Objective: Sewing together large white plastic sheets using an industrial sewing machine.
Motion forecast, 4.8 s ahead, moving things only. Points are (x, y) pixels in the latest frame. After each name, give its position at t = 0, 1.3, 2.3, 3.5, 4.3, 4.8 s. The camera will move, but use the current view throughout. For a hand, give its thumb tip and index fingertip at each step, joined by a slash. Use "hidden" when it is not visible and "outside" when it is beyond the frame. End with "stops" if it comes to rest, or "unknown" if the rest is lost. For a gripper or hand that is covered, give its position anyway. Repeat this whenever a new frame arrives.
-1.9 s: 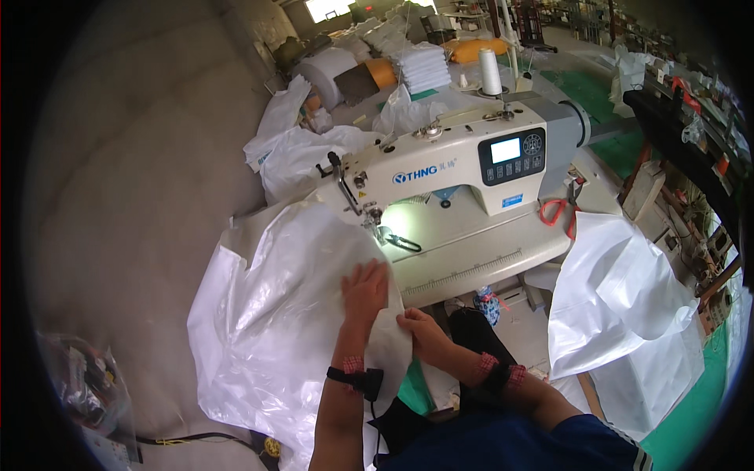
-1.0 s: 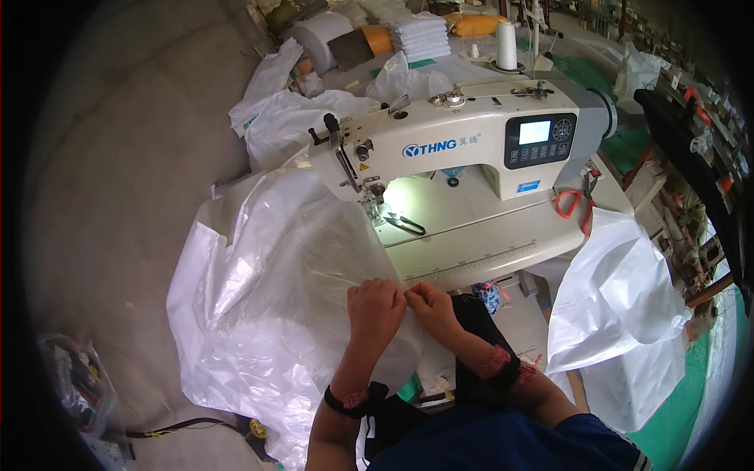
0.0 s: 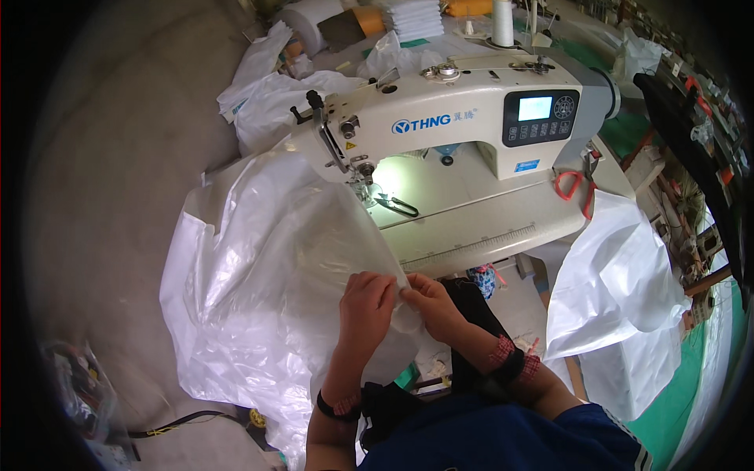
large white plastic sheet: (280, 280) (273, 288) (274, 291) (218, 347) (217, 354) (229, 325)
left hand: (390, 288)/(390, 280) (375, 283)/(378, 289) (396, 349)/(391, 328) (274, 378)/(266, 371) (272, 372)/(266, 362) (273, 349)/(270, 345)
right hand: (402, 293)/(395, 284) (403, 296)/(400, 288) (395, 305)/(382, 300) (282, 382)/(273, 379) (280, 367)/(281, 362) (451, 205)/(452, 187)

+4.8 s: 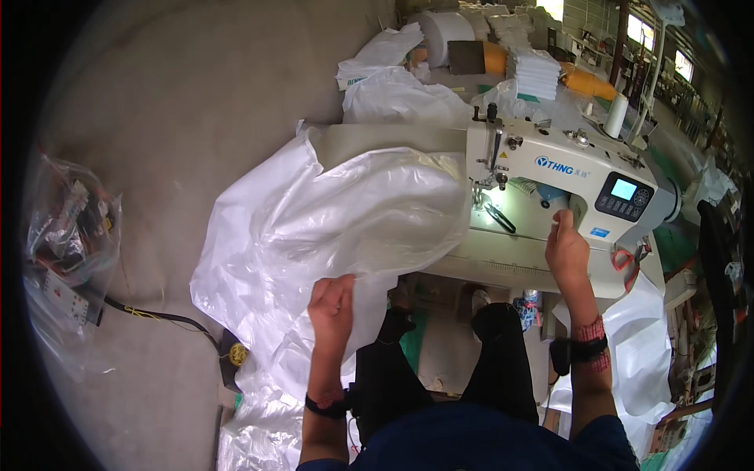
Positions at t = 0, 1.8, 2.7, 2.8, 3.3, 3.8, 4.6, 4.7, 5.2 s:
large white plastic sheet: (318, 245) (312, 261) (312, 259) (313, 260) (314, 251) (319, 243) (337, 251) (344, 247) (366, 249)
left hand: (347, 285)/(349, 279) (372, 317)/(382, 301) (374, 311)/(379, 300) (373, 311)/(378, 301) (381, 304)/(386, 294) (355, 280)/(355, 274) (411, 323)/(418, 313) (430, 324)/(437, 314) (445, 310)/(443, 302)
right hand: (544, 233)/(549, 220) (394, 312)/(387, 304) (397, 311)/(389, 305) (397, 310)/(392, 306) (401, 290)/(399, 286) (514, 237)/(512, 216) (458, 283)/(453, 274) (454, 304)/(448, 300) (458, 311)/(450, 316)

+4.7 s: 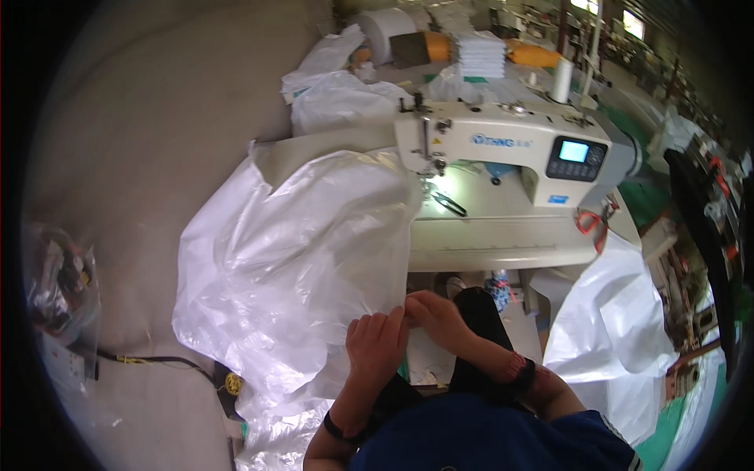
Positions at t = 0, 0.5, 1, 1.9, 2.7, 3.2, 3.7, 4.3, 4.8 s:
large white plastic sheet: (297, 261) (318, 259) (320, 256) (319, 259) (322, 244) (307, 241) (322, 234) (322, 238) (330, 239)
left hand: (395, 323)/(398, 312) (409, 306)/(405, 299) (410, 294)/(407, 290) (397, 295)/(397, 297) (414, 221)/(411, 200) (404, 208)/(399, 186) (405, 215)/(399, 207) (420, 277)/(422, 263) (421, 265)/(418, 264)
right hand: (416, 298)/(411, 296) (422, 305)/(416, 311) (414, 318)/(419, 327) (419, 285)/(414, 293) (435, 291)/(424, 290) (419, 335)/(410, 338) (435, 260)/(436, 251) (430, 253)/(421, 254) (428, 264)/(418, 259)

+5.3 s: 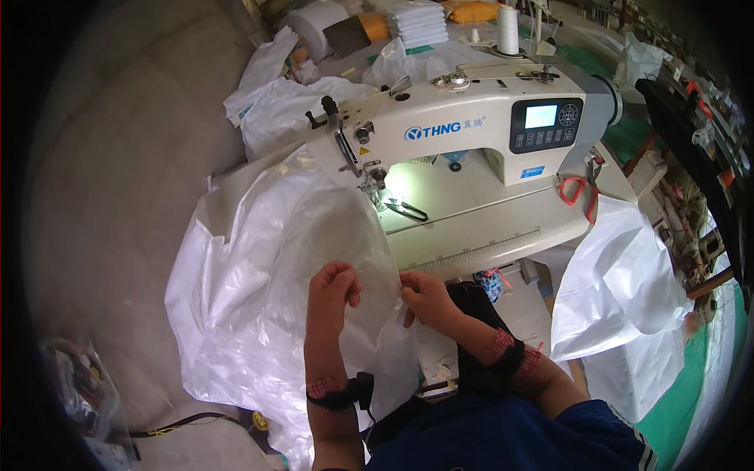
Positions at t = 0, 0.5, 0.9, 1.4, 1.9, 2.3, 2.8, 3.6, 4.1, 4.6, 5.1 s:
large white plastic sheet: (287, 287) (284, 293) (282, 296) (275, 298) (269, 302) (252, 319) (231, 351) (237, 350) (237, 341) (244, 327) (253, 310)
left hand: (355, 273)/(360, 275) (390, 287)/(387, 288) (372, 282)/(374, 290) (399, 311)/(389, 299) (367, 300)/(357, 293) (324, 330)/(329, 326) (307, 359)/(310, 348) (309, 357)/(312, 345) (313, 355)/(316, 336) (324, 346)/(325, 333) (337, 334)/(337, 328)
right hand: (405, 290)/(394, 282) (402, 292)/(400, 279) (396, 286)/(397, 270) (383, 276)/(377, 277) (416, 251)/(399, 239) (348, 301)/(349, 298) (308, 329)/(306, 324) (342, 298)/(341, 296) (345, 328)/(316, 334) (328, 333)/(319, 340) (398, 313)/(392, 301)

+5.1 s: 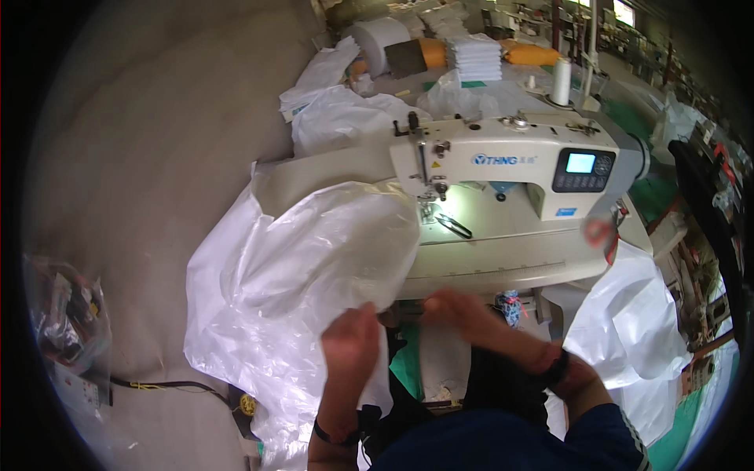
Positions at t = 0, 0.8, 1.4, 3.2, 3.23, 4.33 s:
large white plastic sheet: (300, 283) (321, 282) (320, 271) (311, 279) (312, 279) (306, 286)
left hand: (376, 321)/(377, 315) (413, 239)/(410, 215) (426, 241)/(412, 216) (411, 241)/(397, 216) (407, 245)/(393, 220) (368, 272)/(365, 256)
right hand: (434, 312)/(430, 300) (444, 365)/(435, 373) (427, 311)/(415, 312) (410, 340)/(400, 340) (410, 342)/(400, 343) (403, 339)/(411, 331)

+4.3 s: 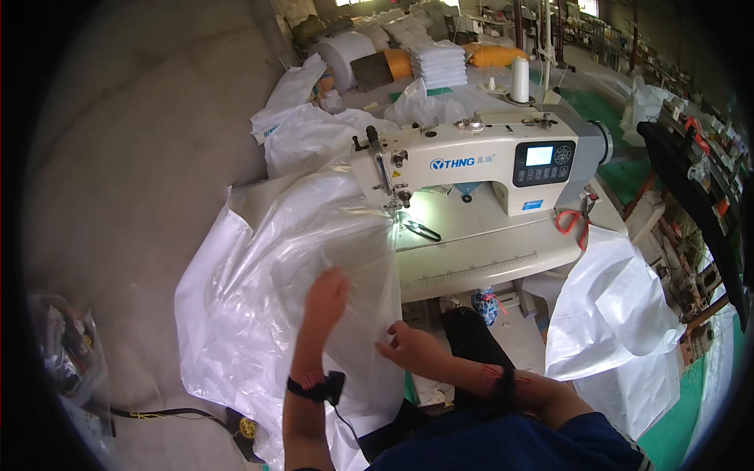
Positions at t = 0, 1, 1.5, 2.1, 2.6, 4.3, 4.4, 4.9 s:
left hand: (347, 282)/(342, 267) (365, 276)/(356, 282) (370, 257)/(368, 263) (377, 255)/(370, 263) (373, 251)/(370, 249) (376, 227)/(375, 230) stops
right hand: (387, 344)/(395, 336) (364, 324)/(361, 335) (363, 279)/(355, 283) (348, 299)/(342, 300) (381, 269)/(379, 259) (380, 250)/(377, 260) (384, 244)/(379, 252) (378, 241)/(377, 250)

